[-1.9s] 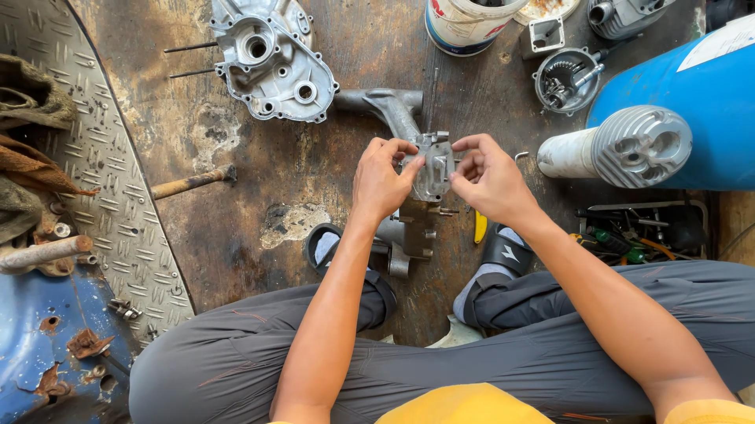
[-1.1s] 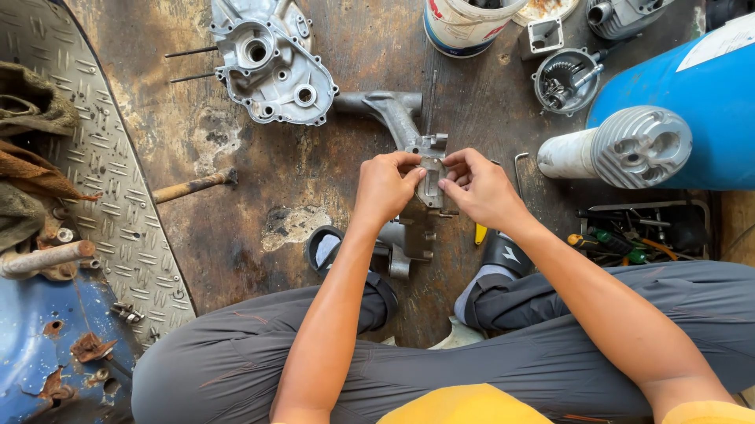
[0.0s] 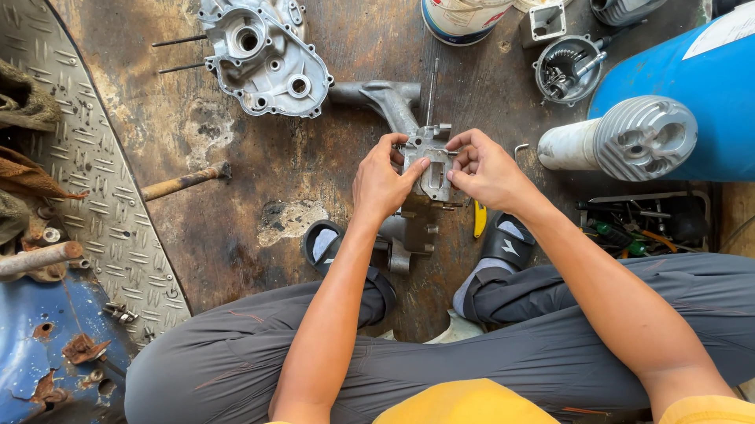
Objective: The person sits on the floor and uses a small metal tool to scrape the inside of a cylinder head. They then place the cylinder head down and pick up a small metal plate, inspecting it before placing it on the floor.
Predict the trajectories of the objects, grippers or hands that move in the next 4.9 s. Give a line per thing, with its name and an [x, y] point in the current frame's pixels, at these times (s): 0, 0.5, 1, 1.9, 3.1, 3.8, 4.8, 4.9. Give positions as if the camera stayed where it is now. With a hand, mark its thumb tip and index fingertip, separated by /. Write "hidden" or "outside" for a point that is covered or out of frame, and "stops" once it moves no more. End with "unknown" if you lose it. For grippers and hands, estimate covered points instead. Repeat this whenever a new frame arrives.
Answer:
right hand: [455, 175]/[452, 148] [457, 173]/[449, 151] [449, 187]/[445, 149] [449, 187]/[443, 147] [449, 183]/[442, 142] stops

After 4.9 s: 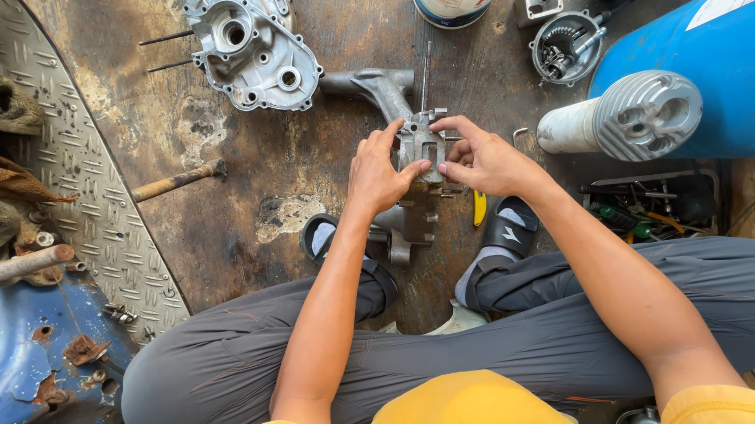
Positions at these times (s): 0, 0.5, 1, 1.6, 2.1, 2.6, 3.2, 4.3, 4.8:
left hand: [428, 165]/[401, 122] [424, 163]/[399, 122] [419, 165]/[419, 143] [416, 170]/[415, 146] [417, 173]/[418, 148] [416, 175]/[417, 148] [415, 176]/[415, 148] [419, 176]/[418, 147] [420, 173]/[421, 143]

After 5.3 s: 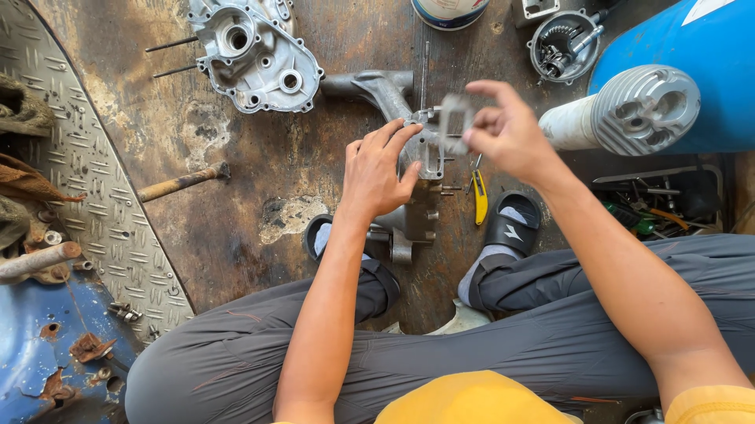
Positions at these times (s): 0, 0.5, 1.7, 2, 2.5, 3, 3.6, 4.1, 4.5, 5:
small flat metal gasket plate: [455, 124] [475, 113] [464, 160] stops
square hollow aluminium intake block: [537, 9] [537, 9] [537, 9] [537, 9] [537, 9] [537, 9] [537, 9] outside outside [577, 116]
left hand: [415, 166]/[419, 127] [414, 165]/[416, 125] [403, 129]/[388, 101] [420, 143]/[405, 109] [419, 141]/[406, 110] [418, 138]/[405, 112] [420, 122]/[408, 105] [430, 92]/[425, 70] [448, 84]/[450, 60] [526, 152]/[510, 61]
right hand: [471, 136]/[471, 86] [488, 122]/[489, 84] [469, 162]/[469, 140] [468, 163]/[468, 142] [468, 165]/[465, 149] [471, 165]/[465, 150] [476, 146]/[480, 125] [512, 17]/outside [508, 29]/outside [573, 83]/[536, 107]

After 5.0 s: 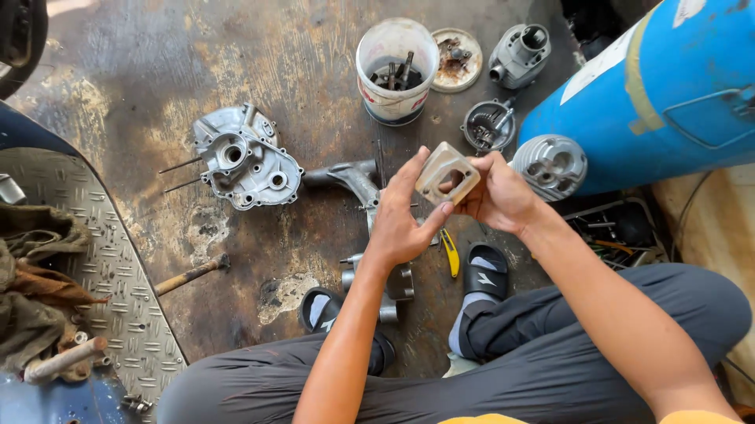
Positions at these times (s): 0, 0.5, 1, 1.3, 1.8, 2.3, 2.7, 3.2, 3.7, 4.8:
square hollow aluminium intake block: [448, 178] [482, 230] [466, 172] [467, 163] [458, 158] [478, 176] [482, 158] [500, 167] [497, 157] [463, 129]
left hand: [452, 207]/[424, 149] [471, 250]/[445, 175] [457, 182]/[423, 146] [427, 147]/[436, 164] [421, 155]/[425, 157] [408, 172]/[432, 151] [453, 164]/[423, 138] [469, 169]/[436, 153] [448, 143]/[446, 150] [421, 111]/[420, 121]
right hand: [482, 154]/[460, 174] [489, 183]/[466, 205] [498, 164]/[480, 164] [498, 180]/[498, 147] [500, 168]/[499, 149] [501, 176]/[494, 154] [512, 168]/[503, 159] [478, 208]/[476, 195] [498, 190]/[491, 184] [468, 169]/[464, 163]

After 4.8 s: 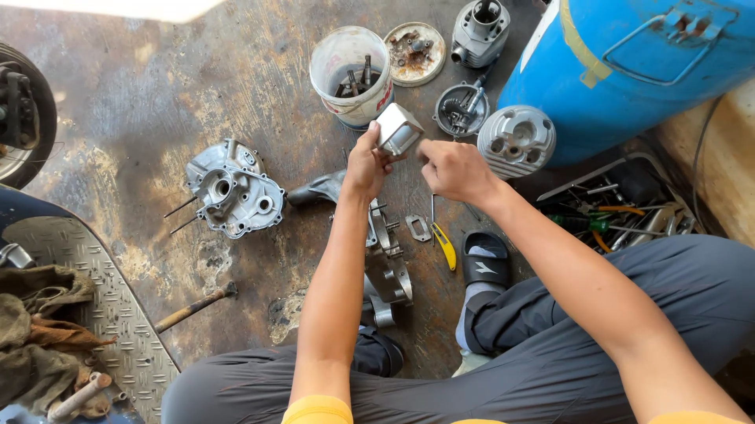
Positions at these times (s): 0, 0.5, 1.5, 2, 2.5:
square hollow aluminium intake block: [398, 130] [401, 133] [410, 140] [409, 146] [411, 150]
left hand: [374, 119]/[382, 128] [371, 124]/[380, 123] [413, 160]/[380, 105] [414, 171]/[390, 120] [417, 176]/[380, 117]
right hand: [430, 165]/[425, 160] [425, 170]/[411, 153] [438, 146]/[444, 119] [439, 129]/[446, 112] [402, 140]/[429, 108]

